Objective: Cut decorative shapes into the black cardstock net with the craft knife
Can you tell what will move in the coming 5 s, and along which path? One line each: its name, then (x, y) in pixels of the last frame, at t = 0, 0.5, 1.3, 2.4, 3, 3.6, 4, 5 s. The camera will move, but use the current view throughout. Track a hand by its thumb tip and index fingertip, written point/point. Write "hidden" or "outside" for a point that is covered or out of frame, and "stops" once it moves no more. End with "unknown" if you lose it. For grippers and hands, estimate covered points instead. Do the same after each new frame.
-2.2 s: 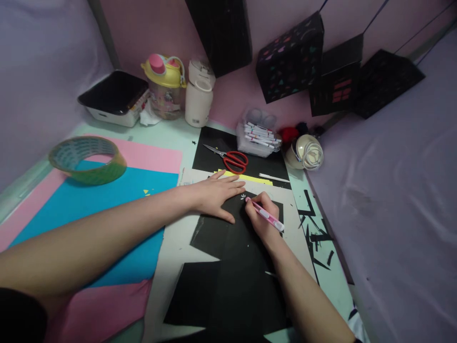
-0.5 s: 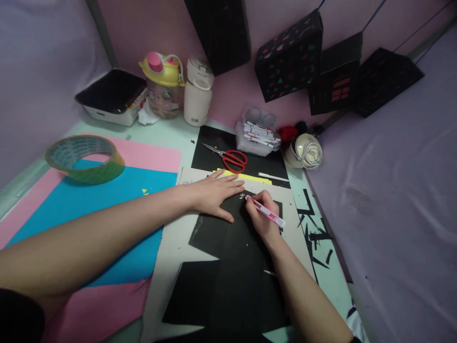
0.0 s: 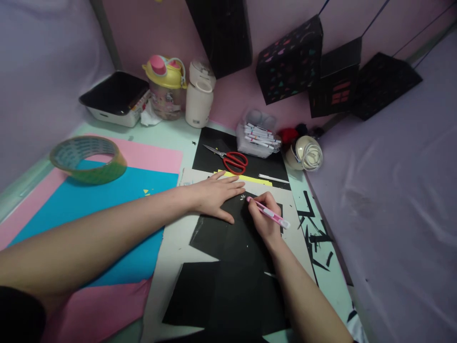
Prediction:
left hand: (234, 224)/(247, 191) (234, 222)/(246, 201) stops

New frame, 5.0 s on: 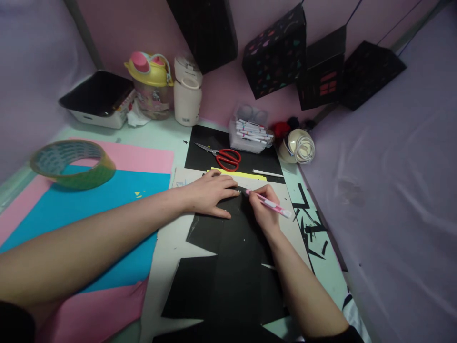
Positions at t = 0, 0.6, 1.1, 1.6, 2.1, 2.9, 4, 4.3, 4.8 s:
pink and white craft knife: (268, 203) (272, 196) (268, 199) (287, 197) (292, 199) (307, 202) (281, 212) (279, 215) (278, 215)
black cardstock net: (229, 275) (230, 275) (230, 275) (230, 276) (205, 245) (180, 260) (178, 253) stops
left hand: (231, 217)/(241, 197) (231, 218)/(238, 192) (233, 214)/(238, 187) (225, 192)/(233, 167) (226, 190)/(228, 159) (225, 251)/(249, 224) (243, 236)/(255, 214) (240, 236)/(252, 216) (242, 233)/(251, 207)
right hand: (252, 192)/(256, 197) (259, 188)/(260, 189) (255, 194)/(259, 184) (272, 191)/(275, 191) (275, 197)/(284, 194) (288, 187)/(279, 184) (262, 204)/(266, 209) (260, 205)/(266, 213) (260, 206)/(265, 214)

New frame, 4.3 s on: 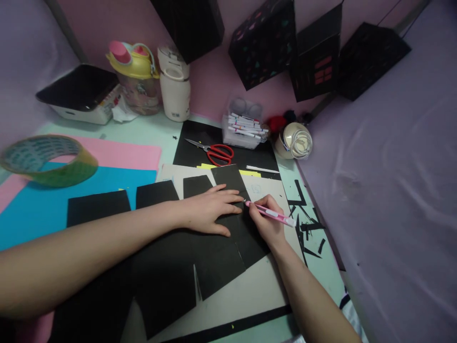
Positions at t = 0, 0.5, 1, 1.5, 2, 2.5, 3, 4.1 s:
left hand: (229, 235)/(243, 214) (231, 232)/(241, 204) (231, 210)/(246, 201) (242, 194)/(246, 188) (243, 201)/(242, 190) stops

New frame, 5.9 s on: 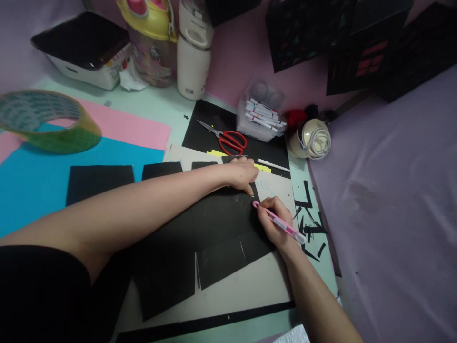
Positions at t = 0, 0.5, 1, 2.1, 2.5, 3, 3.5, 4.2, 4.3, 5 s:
pink and white craft knife: (278, 222) (281, 221) (281, 222) (286, 221) (287, 221) (288, 220) (287, 226) (290, 228) (290, 228) (296, 225)
right hand: (260, 208)/(264, 212) (261, 208)/(264, 212) (261, 210)/(266, 214) (266, 212)/(271, 216) (266, 214)/(271, 217) (267, 215)/(273, 218) (267, 219)/(270, 223) (269, 219)/(275, 225) (269, 219)/(275, 226) (273, 218)/(279, 223)

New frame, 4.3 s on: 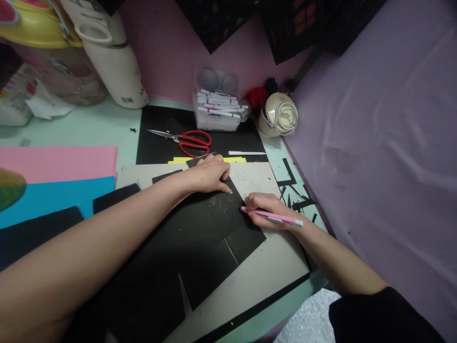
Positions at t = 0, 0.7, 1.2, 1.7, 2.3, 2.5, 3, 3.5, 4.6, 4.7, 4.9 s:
pink and white craft knife: (272, 216) (276, 211) (261, 201) (259, 204) (257, 206) (256, 209) (257, 212) (256, 207) (259, 214) stops
right hand: (250, 213)/(257, 218) (253, 211)/(260, 214) (238, 195)/(243, 199) (236, 196)/(241, 202) (235, 198)/(240, 203) (235, 200)/(239, 204) (236, 202)/(240, 207) (235, 199)/(239, 202) (236, 204)/(241, 209) (237, 205)/(242, 211) (239, 207)/(244, 213)

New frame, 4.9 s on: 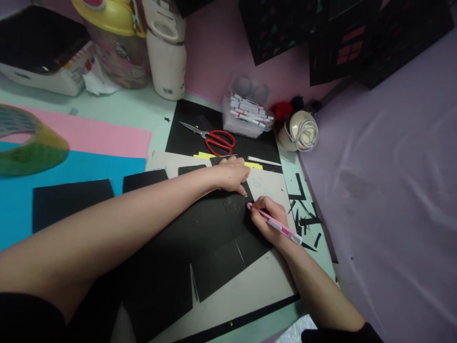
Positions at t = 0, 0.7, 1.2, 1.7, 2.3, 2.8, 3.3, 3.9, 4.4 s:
pink and white craft knife: (275, 223) (277, 222) (275, 221) (279, 224) (279, 228) (281, 231) (281, 233) (284, 236) (285, 238)
left hand: (245, 194)/(241, 182) (246, 191)/(243, 183) (237, 201)/(246, 200) (237, 200)/(246, 198) (240, 207)/(248, 208) stops
right hand: (253, 210)/(257, 217) (255, 212)/(258, 216) (255, 212)/(259, 216) (258, 215)/(263, 220) (257, 219)/(262, 223) (259, 220)/(264, 225) (259, 221)/(265, 228) (261, 224)/(270, 233) (262, 223)/(274, 234)

